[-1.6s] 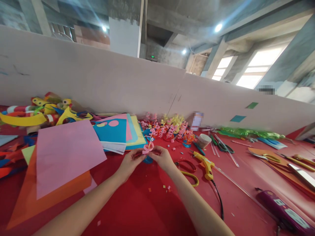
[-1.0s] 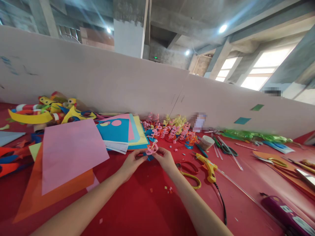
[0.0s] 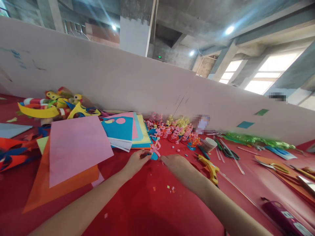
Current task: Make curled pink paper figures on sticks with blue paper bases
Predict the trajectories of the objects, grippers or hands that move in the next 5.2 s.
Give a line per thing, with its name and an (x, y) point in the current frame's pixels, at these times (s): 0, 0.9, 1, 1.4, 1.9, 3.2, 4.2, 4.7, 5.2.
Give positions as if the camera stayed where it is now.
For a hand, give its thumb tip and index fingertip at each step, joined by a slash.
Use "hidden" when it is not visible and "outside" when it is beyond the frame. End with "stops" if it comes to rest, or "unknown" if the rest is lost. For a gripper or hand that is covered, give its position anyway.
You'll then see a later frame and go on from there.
curled pink paper figure with blue base: (155, 150) (162, 166) (162, 166) (160, 168) (161, 164) (159, 155) (155, 154) (154, 152) (149, 148)
left hand: (151, 156)/(152, 154) (156, 169)/(159, 164) (157, 169)/(159, 165) (156, 167)/(156, 154) (156, 161)/(155, 152) (156, 157)/(158, 154) (157, 158)/(156, 156) (157, 156)/(156, 155) (153, 151)/(153, 149)
right hand: (167, 164)/(162, 165) (159, 160)/(154, 158) (159, 160)/(155, 161) (159, 161)/(155, 161) (158, 159)/(156, 159) (158, 159)/(158, 158) (157, 157)/(156, 157) (158, 156)/(156, 155) unknown

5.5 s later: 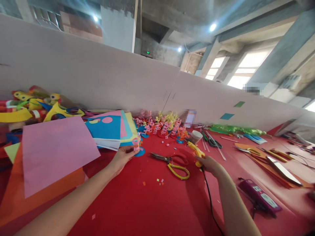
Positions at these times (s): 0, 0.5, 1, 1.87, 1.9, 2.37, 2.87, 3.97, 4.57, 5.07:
yellow hot glue gun: (197, 152) (171, 143) (154, 153) (153, 154) (153, 154) (153, 153) (168, 146) (195, 157) stops
left hand: (141, 149)/(140, 147) (140, 148)/(139, 147) (140, 148)/(139, 147) (141, 149)/(141, 148) (141, 149)/(141, 148) (141, 149)/(140, 148) (141, 149)/(141, 148) (142, 151)/(141, 150) (142, 154)/(140, 150) (143, 156)/(141, 147)
right hand: (192, 155)/(197, 160) (165, 151)/(164, 151) (152, 159)/(150, 154) (151, 157)/(152, 159) (151, 157)/(152, 159) (152, 158)/(154, 159) (164, 153)/(162, 153) (193, 151)/(200, 158) (142, 154)/(142, 152) (144, 153)/(144, 153)

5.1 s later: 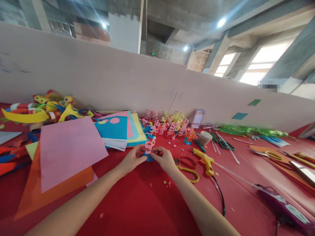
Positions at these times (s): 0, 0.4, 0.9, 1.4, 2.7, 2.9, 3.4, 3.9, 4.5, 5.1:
curled pink paper figure with blue base: (149, 149) (149, 148) (150, 150) (147, 154) (147, 152) (147, 152) (151, 150) (158, 133) stops
yellow-handled scissors: (185, 170) (185, 170) (185, 170) (185, 170) (189, 157) (186, 161) stops
left hand: (149, 157)/(148, 148) (146, 150)/(145, 145) (135, 142)/(138, 145) (136, 150)/(140, 145) (145, 159)/(146, 143) (144, 159)/(146, 143) (144, 157)/(145, 143) (142, 155)/(144, 145) (143, 156)/(147, 148) (145, 160)/(151, 153)
right hand: (150, 153)/(150, 153) (149, 153)/(149, 154) (150, 154)/(149, 153) (150, 158)/(149, 156) (181, 164)/(178, 165) (156, 156)/(155, 156) (152, 149)/(152, 148) (156, 136)/(159, 139) stops

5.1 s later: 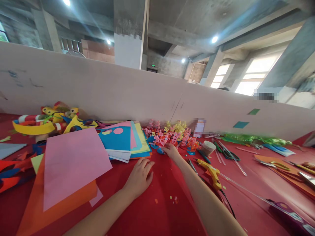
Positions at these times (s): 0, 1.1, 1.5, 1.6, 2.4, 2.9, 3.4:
blue paper sheet with circular holes: (117, 138) (117, 138) (117, 138) (117, 138) (117, 138) (117, 139) (104, 129)
large pink paper sheet: (75, 165) (75, 165) (75, 165) (75, 165) (75, 165) (75, 165) (69, 162)
left hand: (150, 172)/(156, 164) (150, 172)/(157, 165) (151, 172)/(157, 166) (151, 172)/(157, 166) (154, 173)/(156, 170) (122, 149)/(120, 141) (112, 137)/(107, 130)
right hand: (160, 147)/(162, 147) (162, 148)/(163, 146) (162, 152)/(163, 151) (161, 154)/(162, 154) (163, 154)/(160, 153) (152, 164)/(157, 174) (153, 163)/(157, 173)

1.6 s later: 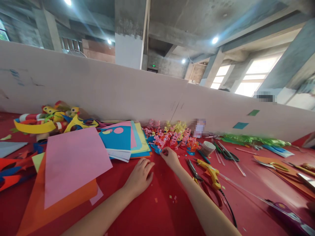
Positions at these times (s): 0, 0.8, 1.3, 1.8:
blue paper sheet with circular holes: (118, 138) (118, 138) (117, 138) (105, 128)
large pink paper sheet: (76, 163) (76, 163) (76, 163) (70, 160)
left hand: (151, 172)/(157, 165) (153, 172)/(156, 169) (122, 149)/(120, 140) (113, 136)/(107, 130)
right hand: (161, 153)/(162, 153) (162, 154)/(159, 153) (152, 164)/(156, 173) (153, 163)/(157, 172)

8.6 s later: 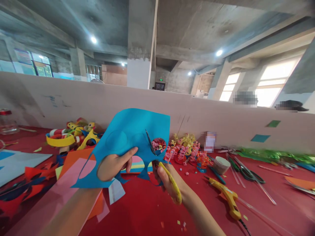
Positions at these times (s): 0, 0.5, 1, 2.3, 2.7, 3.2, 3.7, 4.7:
yellow-handled scissors: (161, 165) (161, 165) (160, 164) (159, 166) (160, 167) (161, 167) (159, 167) (156, 171)
blue paper sheet with circular holes: (130, 143) (131, 143) (131, 143) (132, 145) (131, 150) (133, 148) (134, 150) (132, 155)
left hand: (138, 149)/(127, 173) (138, 149)/(127, 172) (138, 149)/(127, 172) (134, 146)/(118, 167) (137, 150)/(119, 172) (138, 152)/(119, 174) (135, 153)/(113, 174) (131, 150)/(114, 169)
right hand: (157, 167)/(160, 178) (159, 167)/(159, 180) (159, 165)/(159, 179) (156, 165)/(160, 181) (157, 165)/(157, 184) (157, 165)/(158, 180) (158, 167)/(160, 181) (157, 165)/(160, 185)

